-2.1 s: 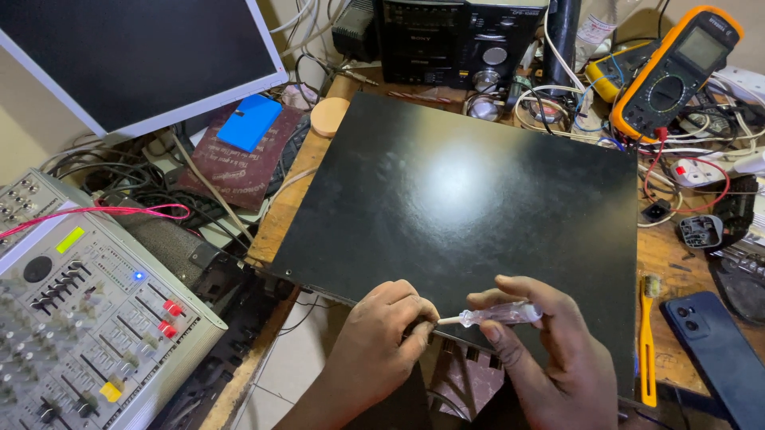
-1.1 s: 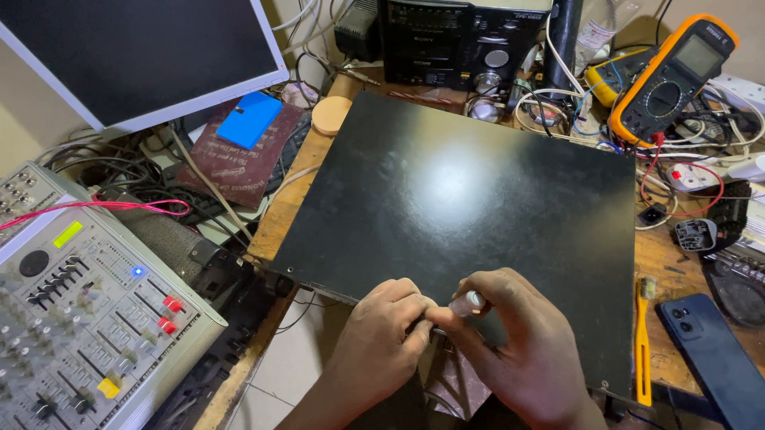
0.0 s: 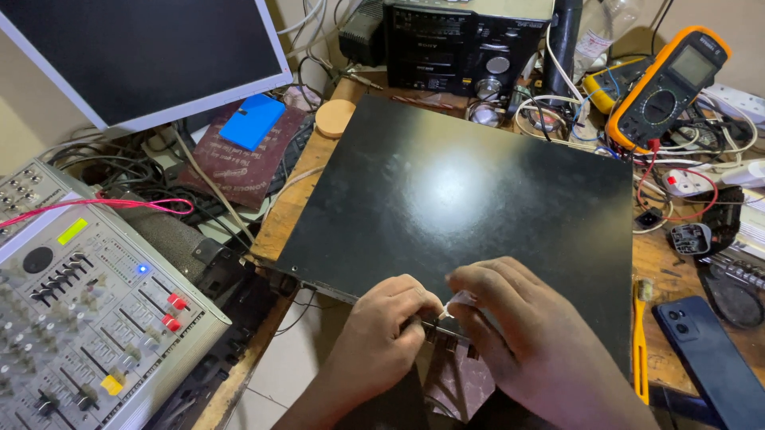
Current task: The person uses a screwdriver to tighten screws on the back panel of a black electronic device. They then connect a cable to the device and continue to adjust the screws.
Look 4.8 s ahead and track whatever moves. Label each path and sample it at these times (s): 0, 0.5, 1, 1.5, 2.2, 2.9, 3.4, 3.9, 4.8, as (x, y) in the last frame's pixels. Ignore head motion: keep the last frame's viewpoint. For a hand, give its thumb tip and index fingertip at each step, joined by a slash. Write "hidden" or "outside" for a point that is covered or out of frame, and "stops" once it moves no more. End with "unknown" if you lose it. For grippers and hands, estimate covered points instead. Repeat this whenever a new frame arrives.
clear-handled tester screwdriver: (457, 303) (452, 310) (448, 315) (445, 319) (450, 317) hidden hidden (446, 311) (291, 246)
left hand: (411, 324)/(439, 320) (403, 311)/(430, 312) (338, 322)/(348, 308) (321, 333)/(327, 326) (285, 272)/(293, 268) (289, 272)/(296, 268) (287, 273)/(299, 267) (289, 271)/(293, 266) (279, 276)/(285, 270)
right hand: (457, 312)/(450, 291) (447, 321)/(437, 298) (438, 325)/(443, 307) (440, 332)/(418, 285) (443, 334)/(425, 290) (444, 328)/(441, 307) (444, 326)/(435, 305) (450, 314)/(427, 290) (291, 235)/(283, 213)

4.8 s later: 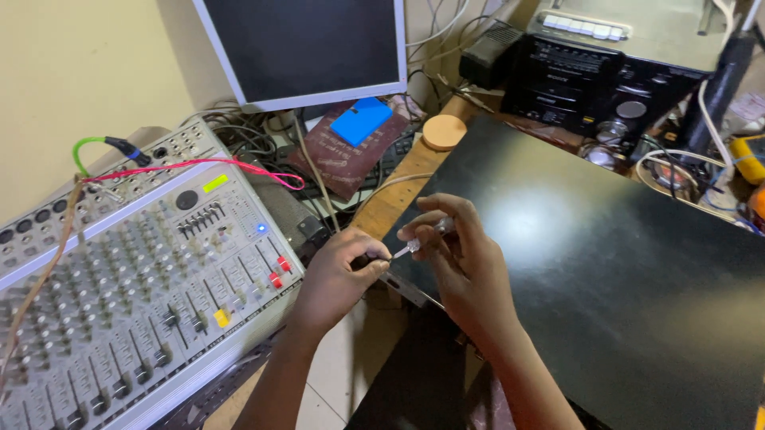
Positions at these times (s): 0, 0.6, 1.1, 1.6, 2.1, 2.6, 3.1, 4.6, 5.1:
clear-handled tester screwdriver: (421, 240) (389, 238) (391, 231) (384, 233) (377, 240) (380, 237) (388, 241) stops
left hand: (383, 265)/(390, 261) (384, 265)/(384, 262) (382, 264)/(388, 261) (382, 264)/(389, 254) (389, 262)/(379, 277) (375, 256)/(393, 259) (388, 255)/(389, 261) (378, 256)/(391, 253) (383, 257)/(387, 262)
right hand: (424, 229)/(421, 209) (382, 248)/(369, 234) (385, 236)/(376, 206) (380, 247)/(370, 221) (360, 253)/(377, 238) (382, 253)/(352, 209) (385, 242)/(379, 217) (397, 257)/(352, 210) (393, 250)/(365, 215)

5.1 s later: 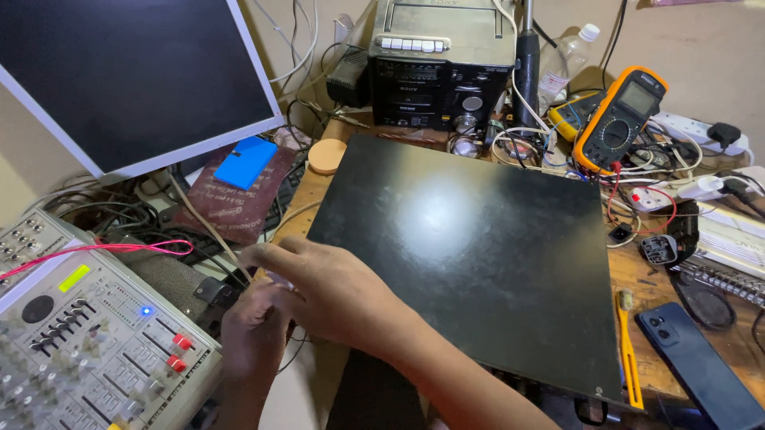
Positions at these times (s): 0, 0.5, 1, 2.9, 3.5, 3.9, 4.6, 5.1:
clear-handled tester screwdriver: (279, 279) (264, 281) (250, 283) hidden (646, 227) (632, 228) (618, 346) (665, 417)
large flat black electronic device: (451, 259) (451, 259) (451, 259) (440, 279) (451, 276) (457, 287) (413, 290) (401, 277)
yellow-handled brush: (629, 351) (629, 351) (629, 351) (629, 351) (629, 351) (629, 351) (629, 351) outside
left hand: (290, 297)/(297, 300) (289, 307)/(291, 307) (296, 303)/(293, 299) (271, 297)/(275, 284) unknown
right hand: (284, 291)/(245, 266) (284, 298)/(243, 279) (285, 311)/(241, 280) unknown

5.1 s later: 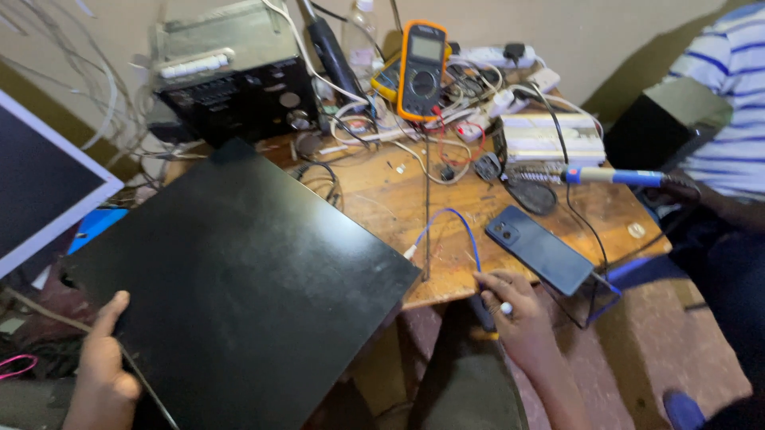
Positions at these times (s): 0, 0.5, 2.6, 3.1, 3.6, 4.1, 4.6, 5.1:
clear-handled tester screwdriver: (506, 308) (533, 347) hidden hidden (480, 360) hidden hidden hidden
large flat black electronic device: (239, 293) (230, 286) (264, 275) (274, 279) (280, 274) (286, 276) (284, 268) (288, 284)
yellow-handled brush: (485, 336) (516, 365) hidden (541, 397) stops
left hand: (127, 292)/(137, 292) (133, 294)/(148, 307) (179, 195)/(193, 228) (190, 193)/(190, 226) (200, 196)/(181, 225) (218, 224)/(182, 227) (295, 279)/(261, 237) (393, 338)/(377, 285)
right hand: (488, 294)/(477, 281) (530, 346)/(523, 327) unknown

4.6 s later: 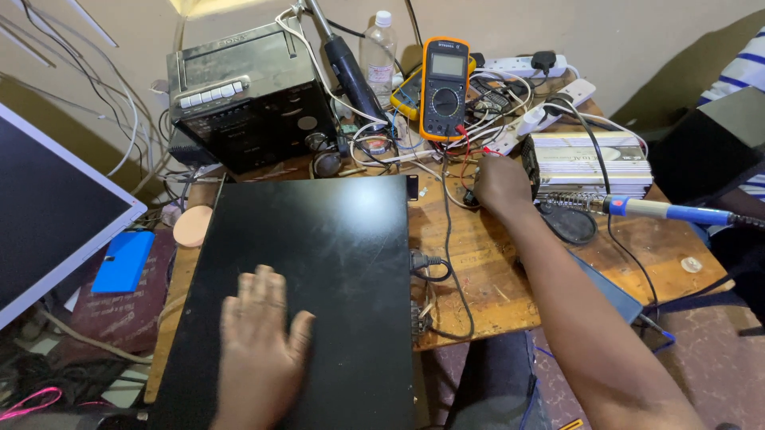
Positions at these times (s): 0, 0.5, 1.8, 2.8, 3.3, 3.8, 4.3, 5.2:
clear-handled tester screwdriver: hidden hidden outside (456, 420) (454, 421) (457, 425) (457, 428) outside
large flat black electronic device: (299, 308) (303, 330) (295, 346) stops
blue audio cable with RCA plugs: (531, 388) (531, 388) outside outside stops
left hand: (310, 320)/(276, 276) (415, 392)/(396, 332) outside outside outside outside outside outside
right hand: (495, 183)/(492, 183) (490, 182)/(482, 176) outside outside/(423, 421) (423, 424)/(419, 420) (424, 424)/(421, 427) (423, 424)/outside (419, 427)/outside

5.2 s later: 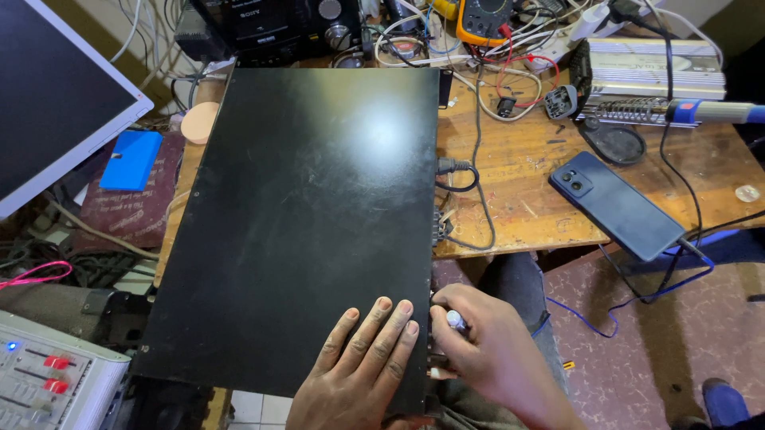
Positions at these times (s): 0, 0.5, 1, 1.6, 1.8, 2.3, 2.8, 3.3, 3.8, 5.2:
clear-handled tester screwdriver: (455, 320) (461, 312) (508, 301) (512, 309) (510, 306) (503, 313) (505, 308) (507, 313) (509, 312) (491, 320)
left hand: (437, 414)/(414, 325) (425, 399)/(416, 325) (427, 391)/(419, 323) (427, 296)/(441, 310) (427, 299)/(441, 310) (430, 296)/(445, 304) (454, 306)/(459, 311) (458, 320)/(461, 315) (459, 323)/(469, 313) (454, 330)/(446, 324)
right hand: (435, 310)/(444, 326) (432, 303)/(443, 331) (486, 282)/(465, 320) (524, 308)/(536, 291) (522, 307)/(532, 290) (515, 304)/(517, 305) (519, 302)/(513, 276) (517, 295)/(510, 291) (521, 288)/(514, 287) (497, 312)/(495, 337)

